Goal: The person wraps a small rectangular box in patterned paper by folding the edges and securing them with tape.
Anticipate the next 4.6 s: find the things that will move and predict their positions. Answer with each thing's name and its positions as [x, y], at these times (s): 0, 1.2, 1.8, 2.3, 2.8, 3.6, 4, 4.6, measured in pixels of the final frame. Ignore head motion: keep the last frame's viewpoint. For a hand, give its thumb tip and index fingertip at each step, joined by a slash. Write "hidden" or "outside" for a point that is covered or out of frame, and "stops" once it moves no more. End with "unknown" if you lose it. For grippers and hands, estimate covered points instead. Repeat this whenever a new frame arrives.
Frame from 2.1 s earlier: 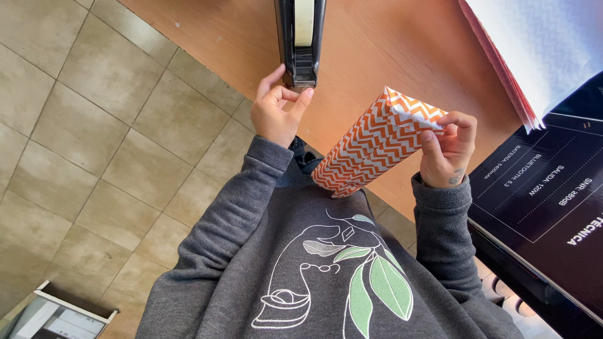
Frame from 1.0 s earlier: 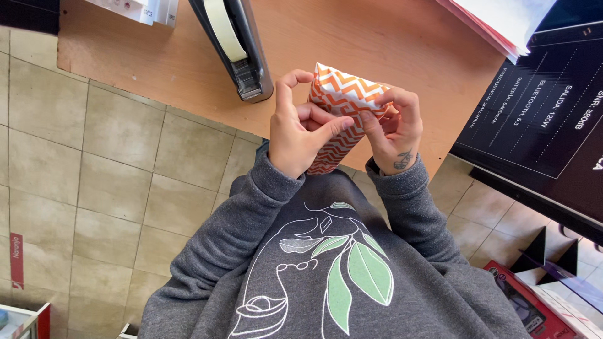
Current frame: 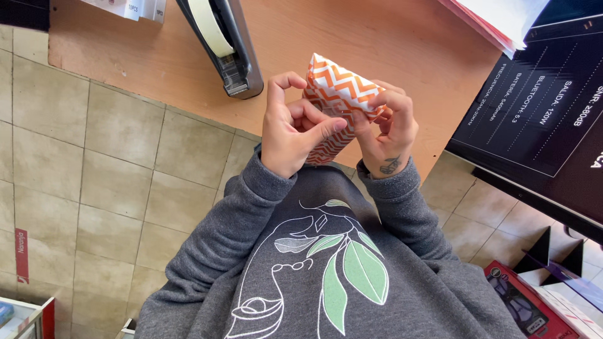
box wrapped in orange chevron paper: [337, 105] [349, 115] [350, 61] [342, 91] [318, 78] [332, 90] [350, 87] [355, 64]
left hand: [347, 121]/[308, 85] [323, 148]/[292, 75] [273, 94]/[263, 71] [331, 119]/[317, 35] [311, 85]/[306, 66] [329, 61]/[326, 47] [366, 51]/[352, 7] [375, 107]/[378, 104]
right hand: [357, 110]/[375, 105] [398, 109]/[417, 105] [427, 112]/[510, 77] [336, 109]/[354, 83] [350, 84]/[344, 52] [353, 59]/[359, 54] [382, 74]/[389, 91] [393, 105]/[410, 82]

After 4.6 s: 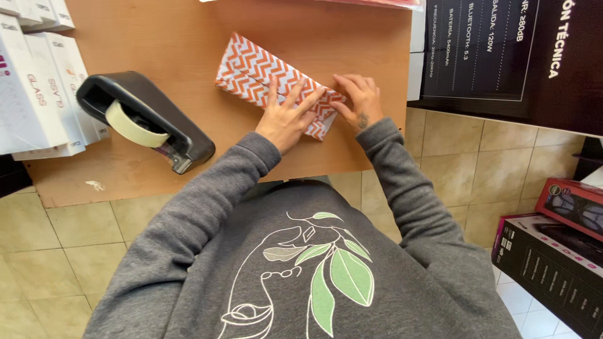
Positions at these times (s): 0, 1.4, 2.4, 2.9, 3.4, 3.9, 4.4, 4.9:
box wrapped in orange chevron paper: [275, 87] [272, 86] [272, 74] [274, 76] [273, 77] [273, 80] [268, 78] [262, 74]
left hand: [311, 114]/[313, 111] [310, 115]/[321, 99] [315, 118]/[305, 116] [303, 113]/[311, 107] [310, 113]/[307, 111] [309, 104]/[311, 103] [313, 109]/[323, 87] [301, 90]/[308, 59]
right hand: [329, 103]/[334, 76] [316, 129]/[321, 110] [311, 118]/[317, 119] [332, 114]/[325, 113] [325, 135]/[319, 121] [326, 123]/[324, 112] [321, 122]/[321, 102] [316, 119]/[310, 123]

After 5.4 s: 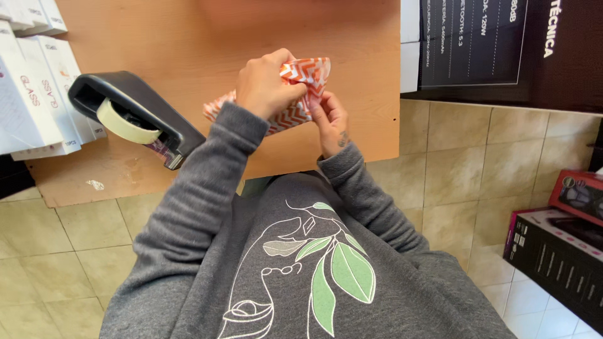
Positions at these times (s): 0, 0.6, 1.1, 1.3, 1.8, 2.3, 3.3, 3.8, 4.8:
box wrapped in orange chevron paper: [275, 100] [249, 121] [261, 144] [263, 146] [262, 154] [261, 166] [251, 153] [249, 162] [254, 157]
left hand: [299, 87]/[292, 74] [226, 112]/[234, 86] [242, 117]/[244, 109] [244, 124]/[245, 115] [240, 142]/[245, 151] [237, 181]/[250, 172] [248, 158]/[238, 138] [242, 160]/[231, 140] [171, 142]/[184, 143]
right hand: [312, 102]/[309, 96] [276, 125]/[296, 86] [282, 132]/[278, 107] [281, 138]/[275, 87] [279, 152]/[271, 119] [280, 150]/[275, 123] [278, 172]/[265, 131] [259, 146]/[264, 128] [262, 135]/[266, 119]

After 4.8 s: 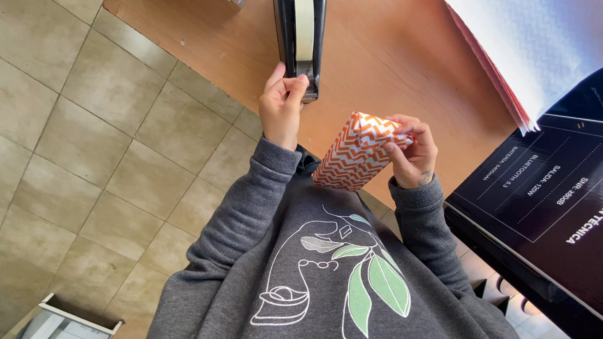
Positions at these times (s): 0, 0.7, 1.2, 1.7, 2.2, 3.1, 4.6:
box wrapped in orange chevron paper: [358, 151] [362, 150] [365, 143] [363, 142] [361, 144] [364, 155] [378, 130]
left hand: [303, 78]/[308, 86] [307, 101]/[300, 103] [361, 152]/[359, 146] [365, 150]/[339, 118] [365, 146]/[332, 123] [345, 141]/[323, 80] [312, 107]/[317, 69]
right hand: [386, 143]/[398, 134] [392, 140]/[405, 132] [382, 135]/[396, 126] [380, 135]/[392, 128] [373, 147]/[383, 141] [406, 140]/[413, 132] [455, 172]/[446, 120]

